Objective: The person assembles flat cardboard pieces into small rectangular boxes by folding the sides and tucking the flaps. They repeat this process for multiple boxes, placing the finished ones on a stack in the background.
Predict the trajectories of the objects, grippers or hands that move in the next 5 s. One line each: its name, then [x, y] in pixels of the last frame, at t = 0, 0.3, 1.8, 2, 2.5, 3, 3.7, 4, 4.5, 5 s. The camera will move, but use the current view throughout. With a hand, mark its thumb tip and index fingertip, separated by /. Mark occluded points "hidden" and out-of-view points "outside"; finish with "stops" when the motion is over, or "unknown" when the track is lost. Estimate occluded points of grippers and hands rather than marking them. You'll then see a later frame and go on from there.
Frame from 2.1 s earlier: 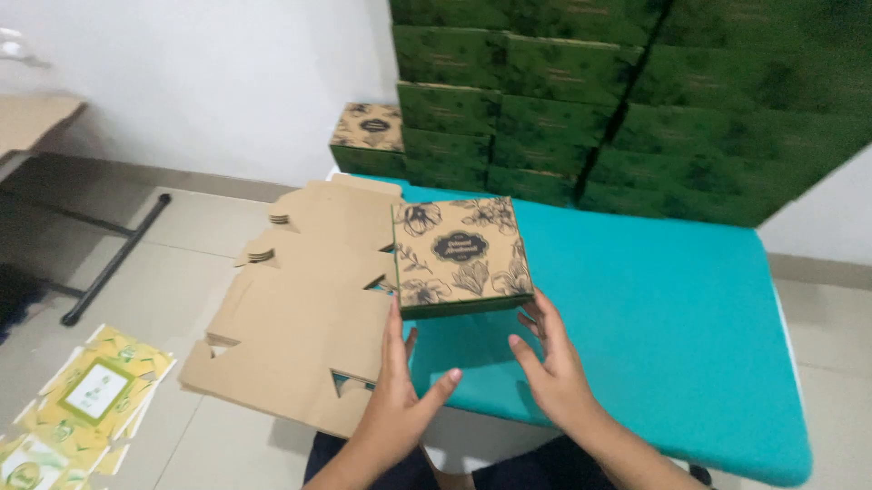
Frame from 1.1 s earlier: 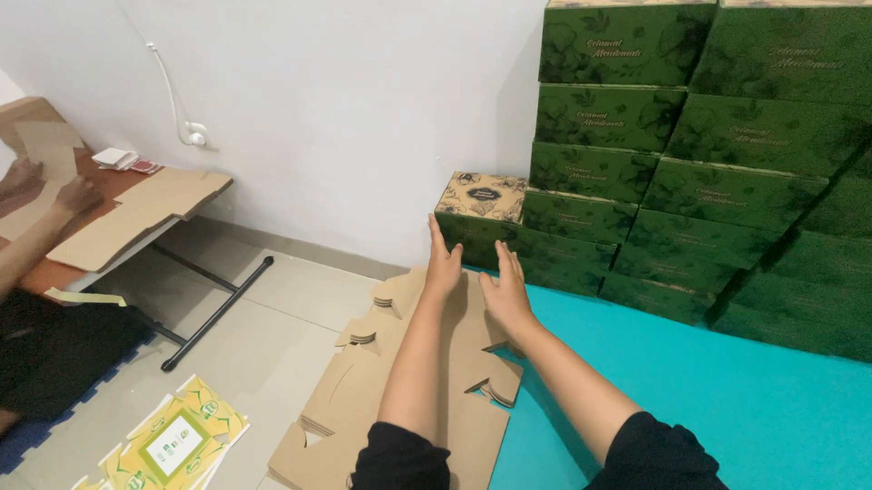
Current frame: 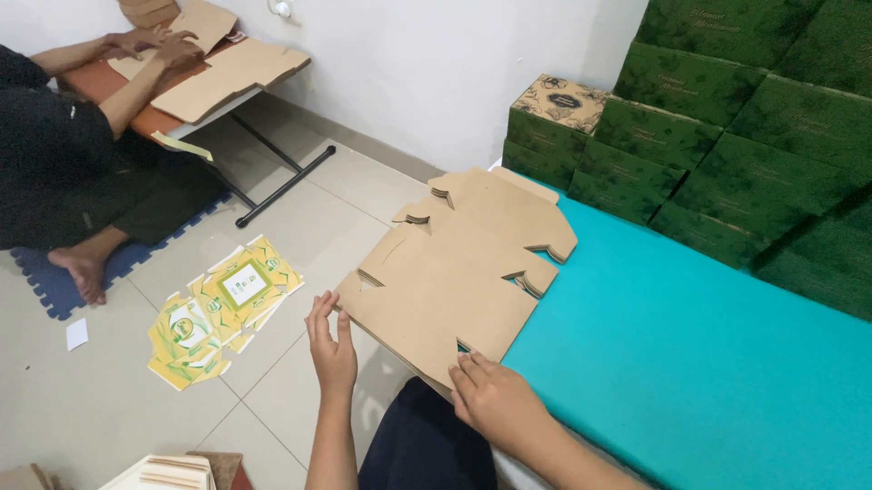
green and kraft cardboard box blank: [456, 272] [465, 271] [708, 379] [708, 379] [707, 379] [735, 412] [726, 393] [734, 394] [730, 392] [748, 400]
left hand: [342, 312]/[338, 295] [390, 345]/[392, 327] [655, 478]/[677, 422] [643, 470]/[661, 405] [636, 454]/[661, 425] outside outside/[741, 440] outside/[746, 437] [681, 445]/[673, 379] [662, 395]/[645, 381]
right hand: [454, 393]/[452, 367] [502, 378]/[488, 360] outside/[766, 464] outside/[785, 467] [671, 486]/[689, 436] outside/[756, 478] [734, 422]/[739, 384] outside/[774, 458] [743, 489]/[760, 445] outside/[795, 465]

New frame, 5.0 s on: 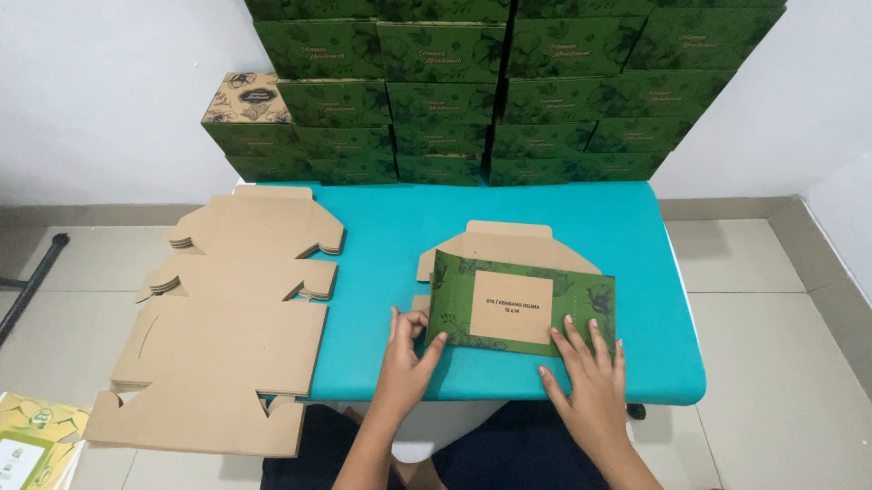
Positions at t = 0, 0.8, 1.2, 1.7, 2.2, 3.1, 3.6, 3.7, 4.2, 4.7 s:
green and kraft cardboard box blank: [515, 293] [531, 275] [506, 263] [506, 263] [521, 279] [542, 288] [532, 289] stops
left hand: [443, 334]/[429, 329] [447, 300]/[428, 278] [483, 318]/[473, 286] [514, 377]/[493, 313] [511, 392]/[501, 332] [423, 353]/[427, 322] [396, 336]/[401, 332] [398, 329]/[397, 326] [414, 350]/[420, 316] [428, 353]/[427, 318]
right hand: [541, 369]/[550, 328] [535, 371]/[536, 334] [503, 347]/[517, 302] [536, 346]/[534, 311] [600, 267]/[635, 245] [500, 362]/[475, 334] [444, 385]/[446, 334] [435, 377]/[435, 331] [421, 364]/[432, 321] [434, 371]/[435, 325]

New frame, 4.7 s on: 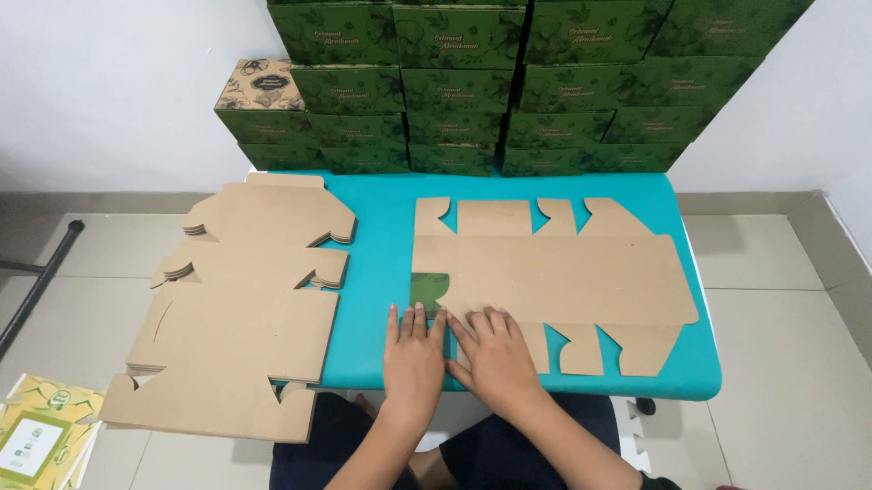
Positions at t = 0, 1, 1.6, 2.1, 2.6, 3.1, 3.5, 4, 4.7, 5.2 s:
left hand: [441, 343]/[440, 308] [470, 343]/[465, 310] [490, 348]/[464, 308] [529, 347]/[543, 311] [544, 372]/[534, 323] [567, 388]/[548, 324] [551, 416]/[549, 322] [550, 407]/[547, 322] stops
right hand: [447, 361]/[449, 315] [479, 338]/[470, 312] [527, 351]/[538, 319] [543, 371]/[539, 343] [572, 338]/[578, 308] [559, 343]/[553, 319] [558, 355]/[555, 326] [599, 387]/[599, 352] [619, 328]/[655, 295] [622, 339]/[630, 312]

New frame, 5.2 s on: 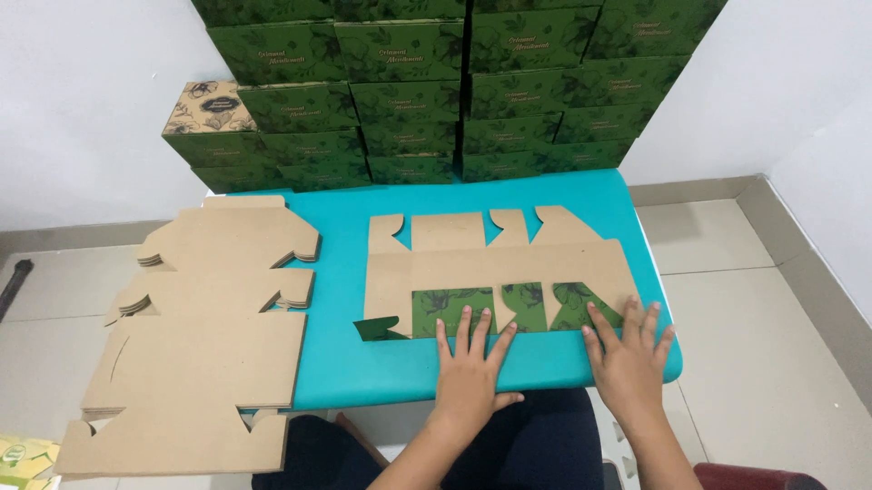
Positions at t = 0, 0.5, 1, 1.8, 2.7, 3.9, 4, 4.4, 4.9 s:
green and kraft cardboard box blank: [500, 280] [494, 277] [497, 279] [492, 320] [496, 299] [514, 294] stops
left hand: [524, 403]/[515, 322] [524, 404]/[515, 323] [525, 405]/[515, 326] [507, 393]/[529, 379] [369, 308]/[368, 303] [400, 340]/[392, 307] [398, 339]/[391, 308] [399, 339]/[392, 309] [403, 343]/[410, 335]
right hand: [586, 333]/[592, 306] [578, 327]/[595, 293] [571, 276]/[593, 247] [589, 342]/[585, 310] [531, 399]/[500, 357] [421, 365]/[412, 331] [435, 369]/[423, 335] [422, 387]/[415, 344] [501, 359]/[485, 321]

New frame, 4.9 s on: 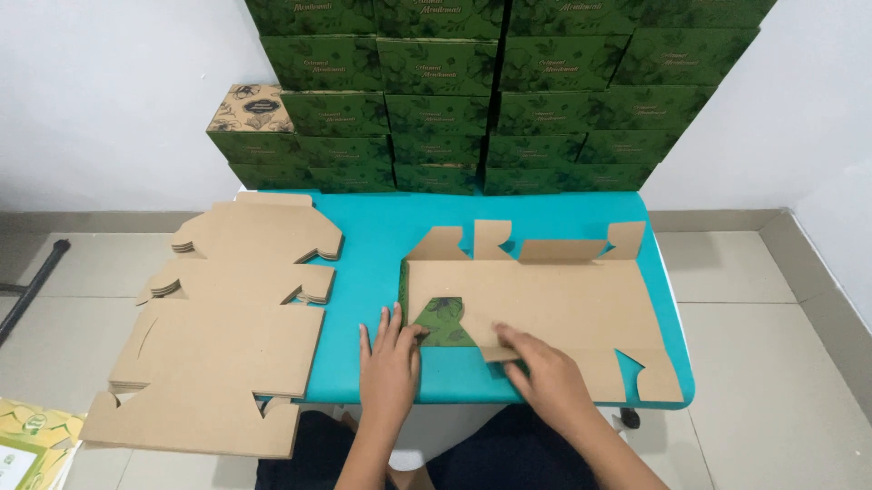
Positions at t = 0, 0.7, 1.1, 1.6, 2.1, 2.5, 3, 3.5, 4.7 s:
left hand: [417, 344]/[424, 337] [503, 386]/[480, 331] [510, 397]/[489, 331] [510, 407]/[490, 331] [510, 405]/[489, 331] [510, 405]/[490, 332] [510, 405]/[490, 332] [509, 405]/[489, 332] [552, 336]/[526, 348]
right hand: [512, 368]/[498, 329] [501, 365]/[491, 338] [511, 386]/[512, 343] [590, 340]/[635, 304] [548, 350]/[558, 336] [590, 348]/[589, 337] [658, 392]/[638, 362] [656, 339]/[673, 318] [616, 342]/[620, 339]

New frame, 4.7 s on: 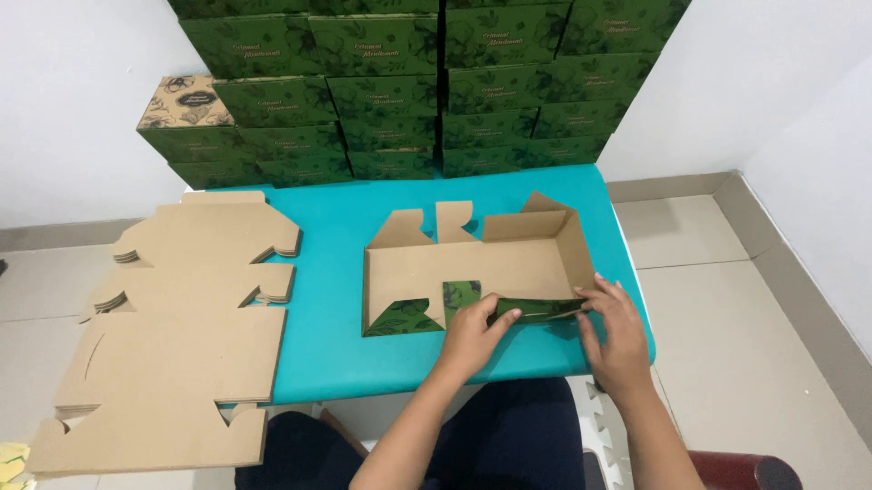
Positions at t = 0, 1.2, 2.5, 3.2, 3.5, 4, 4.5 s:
green and kraft cardboard box blank: [480, 272] [478, 269] [479, 282] [479, 281] [510, 281] [486, 309] [513, 272]
left hand: [517, 312]/[493, 326] [501, 329]/[507, 315] [490, 322]/[493, 321] [507, 321]/[518, 320] [473, 325]/[475, 324] [396, 265]/[414, 247] [458, 330]/[458, 321]
right hand: [578, 312]/[582, 309] [560, 307]/[549, 298] [542, 319]/[534, 311] [561, 322]/[543, 306] [634, 284]/[620, 252] [558, 326]/[525, 315] [515, 325]/[513, 312]

